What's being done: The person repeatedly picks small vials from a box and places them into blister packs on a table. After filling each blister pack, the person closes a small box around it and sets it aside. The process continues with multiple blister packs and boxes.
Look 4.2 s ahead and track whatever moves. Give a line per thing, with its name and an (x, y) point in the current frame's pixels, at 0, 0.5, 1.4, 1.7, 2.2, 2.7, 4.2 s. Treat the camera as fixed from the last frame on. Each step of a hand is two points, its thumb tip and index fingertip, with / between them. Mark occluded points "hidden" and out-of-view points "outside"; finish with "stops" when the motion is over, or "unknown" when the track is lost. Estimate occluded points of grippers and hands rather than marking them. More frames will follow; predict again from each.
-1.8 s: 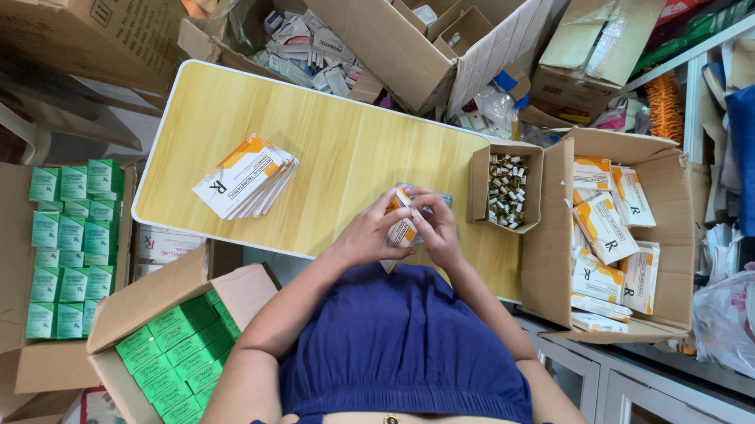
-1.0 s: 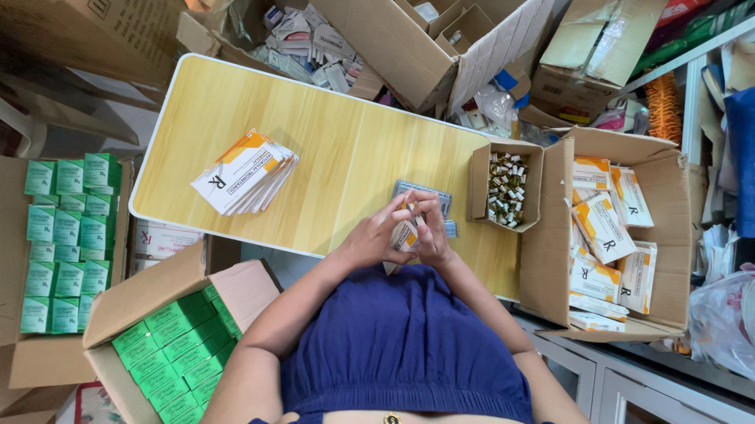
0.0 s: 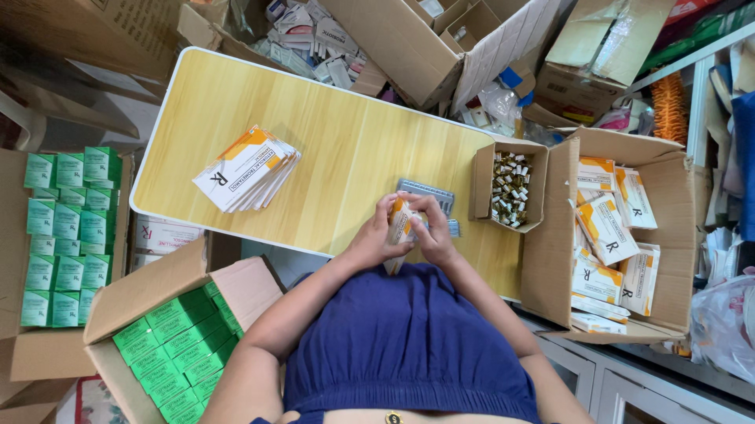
white and orange Rx box: (399, 232) (288, 143) (246, 163) stops
white and orange Rx box: (608, 230) (608, 230) (608, 230) (615, 214) (630, 219) (395, 180) (339, 187)
stack of plastic blister trays: (435, 230) (435, 230) (435, 230) (435, 230) (435, 230) (435, 230) (408, 211)
left hand: (412, 246)/(394, 194) (296, 173)/(269, 113) (462, 252)/(471, 199) (503, 263)/(511, 212) (551, 274)/(555, 231) (375, 193)/(368, 187) (397, 188)/(400, 194)
right hand: (412, 218)/(413, 208) (395, 223)/(406, 189) (597, 216)/(608, 206) (607, 241)/(646, 224) (616, 256)/(670, 230) (531, 238)/(547, 204) (401, 209)/(420, 190)

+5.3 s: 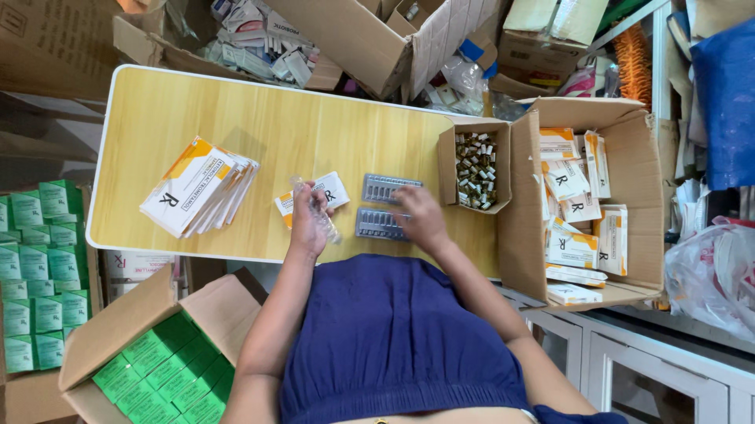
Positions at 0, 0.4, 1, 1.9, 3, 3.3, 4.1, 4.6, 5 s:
clear plastic blister tray: (316, 211) (390, 204) (402, 217) (419, 222) (428, 224) (422, 221) (428, 216) (425, 214) (429, 220)
small amber vial: hidden hidden hidden hidden (466, 172) (422, 213) (401, 210) (401, 214) (402, 217)
small amber vial: hidden hidden hidden hidden hidden hidden hidden (429, 210) (410, 217)
left hand: (305, 186)/(310, 183) (389, 215)/(386, 178) (366, 207)/(378, 198) (415, 217)/(422, 198) (397, 216)/(403, 201) (412, 220)/(416, 200) (402, 220)/(403, 197) (411, 219)/(408, 193) (410, 220)/(405, 197)
right hand: (391, 213)/(395, 194) (416, 200)/(416, 191) (467, 148)/(470, 145) (432, 216)/(426, 212) (471, 178)/(473, 175) (438, 223)/(428, 217) (463, 172)/(464, 167) (447, 205)/(440, 203) (461, 181)/(457, 177)

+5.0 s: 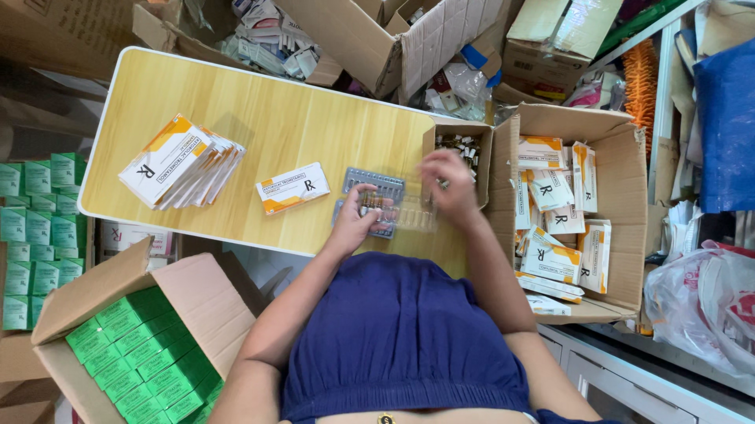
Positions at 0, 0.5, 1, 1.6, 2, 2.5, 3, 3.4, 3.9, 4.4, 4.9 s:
clear plastic blister tray: (396, 213) (392, 205) (388, 211) (381, 193) (387, 198) (388, 200) (387, 207) (379, 195) (368, 183) (380, 188) (366, 190)
small amber vial: (361, 208) (357, 202) (352, 199) (347, 194) (354, 202) (358, 202) (357, 200) (345, 198) (335, 193) (347, 197) (330, 191)
small amber vial: (369, 208) (364, 203) (360, 200) (354, 196) (362, 202) (366, 203) (364, 203) (353, 199) (343, 190) (355, 195) (339, 192)
small amber vial: (377, 208) (372, 203) (367, 200) (361, 196) (369, 202) (373, 203) (371, 204) (360, 199) (350, 188) (362, 194) (346, 192)
small amber vial: hidden hidden (379, 211) (369, 196) (377, 202) (380, 204) (378, 205) (368, 198) (358, 187) (371, 193) (354, 192)
small amber vial: hidden hidden hidden hidden hidden (415, 187) (387, 204) (375, 198) (365, 185) (379, 191) (362, 191)
small amber vial: hidden hidden hidden hidden hidden hidden hidden hidden hidden (387, 189) (369, 189)
left hand: (377, 212)/(375, 189) (373, 210)/(368, 190) (376, 203)/(378, 193) (352, 188)/(354, 178) (362, 195)/(368, 185) (366, 195)/(372, 188) (386, 216)/(372, 185) (371, 205)/(357, 187) (359, 194)/(353, 186) (370, 197)/(367, 186) (366, 194)/(370, 180)
right hand: (425, 174)/(421, 170) (439, 179)/(437, 173) (396, 221)/(387, 217) (441, 167)/(437, 162) (436, 191)/(436, 182) (423, 187)/(420, 183) (397, 211)/(393, 200) (438, 190)/(439, 183) (412, 187)/(415, 169) (383, 201)/(385, 188) (402, 191)/(407, 173)

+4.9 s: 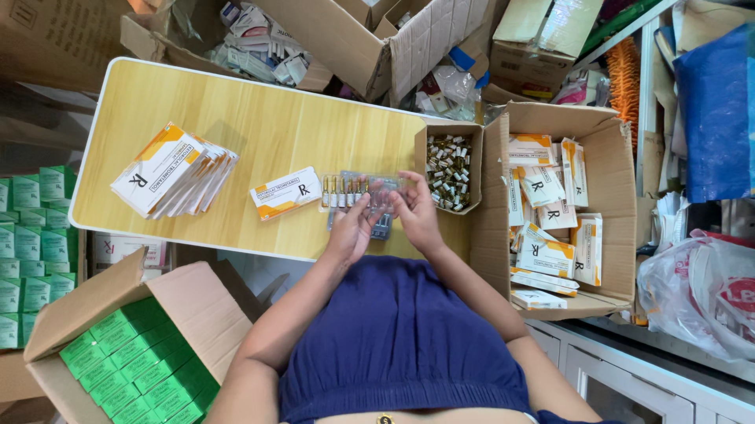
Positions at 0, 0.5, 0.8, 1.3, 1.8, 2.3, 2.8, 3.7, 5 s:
small amber vial: hidden hidden hidden (411, 185) (381, 197) (374, 196) stops
small amber vial: hidden hidden hidden hidden hidden hidden (446, 169) (380, 191) (381, 190)
left hand: (361, 196)/(365, 182) (362, 194)/(360, 179) (361, 194)/(360, 179) (367, 196)/(366, 181) (382, 205)/(377, 186) (374, 202)/(367, 184) (373, 202)/(367, 184) (369, 200)/(364, 186) (373, 195)/(369, 181)
right hand: (397, 191)/(401, 173) (432, 197)/(431, 189) (434, 191)/(434, 184) (422, 178)/(426, 165) (382, 195)/(378, 184) (433, 195)/(433, 184) (443, 170)/(444, 164) (379, 211)/(381, 197) (393, 194)/(398, 185)

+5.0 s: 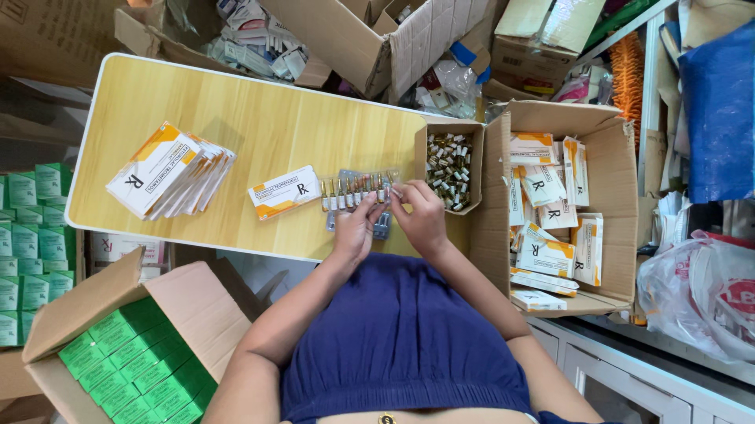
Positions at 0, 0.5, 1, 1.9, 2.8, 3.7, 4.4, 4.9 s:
white and orange Rx box: (284, 192) (284, 192) (284, 192) (284, 192) (285, 195) (330, 222) (300, 218) (272, 225)
clear plastic blister tray: (360, 190) (352, 188) (353, 189) (353, 190) (371, 186) (385, 172) (348, 181) (308, 184)
small amber vial: (324, 198) (317, 197) (318, 197) (322, 178) (348, 169) (360, 157) hidden hidden
small amber vial: (333, 197) (325, 195) (326, 196) (329, 181) (353, 173) (365, 161) hidden hidden
small amber vial: (341, 196) (333, 194) (333, 196) (336, 185) (359, 178) (370, 164) hidden hidden
small amber vial: (349, 194) (341, 193) (341, 194) (344, 188) (364, 182) (376, 168) hidden hidden
small amber vial: (356, 193) (348, 192) (350, 193) (351, 191) (369, 187) (382, 172) hidden hidden
small amber vial: (365, 192) (356, 189) (357, 192) (358, 195) (374, 192) (388, 176) hidden hidden
small amber vial: (373, 191) (364, 188) (365, 191) (365, 198) (380, 197) (394, 180) hidden hidden
small amber vial: (380, 190) (372, 187) (372, 191) (372, 201) (384, 201) (399, 185) hidden hidden
small amber vial: (390, 190) (379, 186) (379, 189) (380, 204) (389, 206) (405, 189) hidden hidden
small amber vial: hidden hidden hidden (389, 200) (394, 209) (410, 193) hidden hidden
left hand: (371, 195)/(368, 180) (362, 192)/(356, 178) (363, 194)/(358, 184) (386, 212)/(374, 184) (340, 206)/(313, 170) (347, 214)/(336, 177) (312, 200)/(304, 184) (296, 241)/(263, 197)
right hand: (391, 195)/(396, 186) (402, 192)/(400, 179) (432, 181)/(436, 176) (398, 196)/(395, 189) (394, 195)/(389, 196) (412, 175)/(401, 173) (364, 182)/(364, 170) (318, 171)/(320, 160)

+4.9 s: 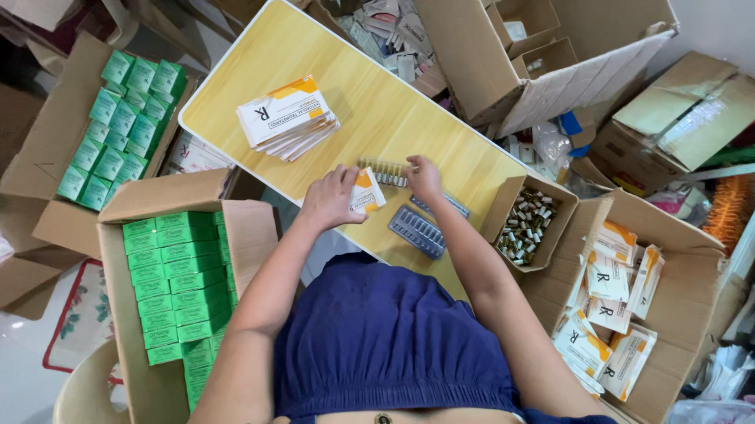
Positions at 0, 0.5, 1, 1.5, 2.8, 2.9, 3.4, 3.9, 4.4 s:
white and orange Rx box: (350, 197) (351, 173) (347, 173) (350, 156) (346, 163) (347, 162) (316, 166) (311, 171) (305, 162)
clear plastic blister tray: (386, 173) hidden hidden hidden hidden hidden (368, 159) (368, 159) (362, 162)
folded white paper leaflet: hidden hidden hidden hidden hidden hidden (424, 166) (380, 162) (372, 162)
left hand: (364, 220)/(355, 168) (368, 200)/(371, 150) (355, 207)/(385, 164) (362, 188)/(387, 146) (360, 187)/(386, 152) (361, 189)/(387, 153) (326, 197)/(343, 156) (325, 202)/(336, 159) (326, 191)/(339, 172)
right hand: (402, 166)/(408, 157) (393, 173)/(389, 168) (376, 201)/(370, 179) (385, 179)/(390, 161) (395, 179)/(401, 176) (398, 179)/(402, 179) (440, 175)/(450, 174) (391, 163)/(398, 150) (375, 181)/(366, 162)

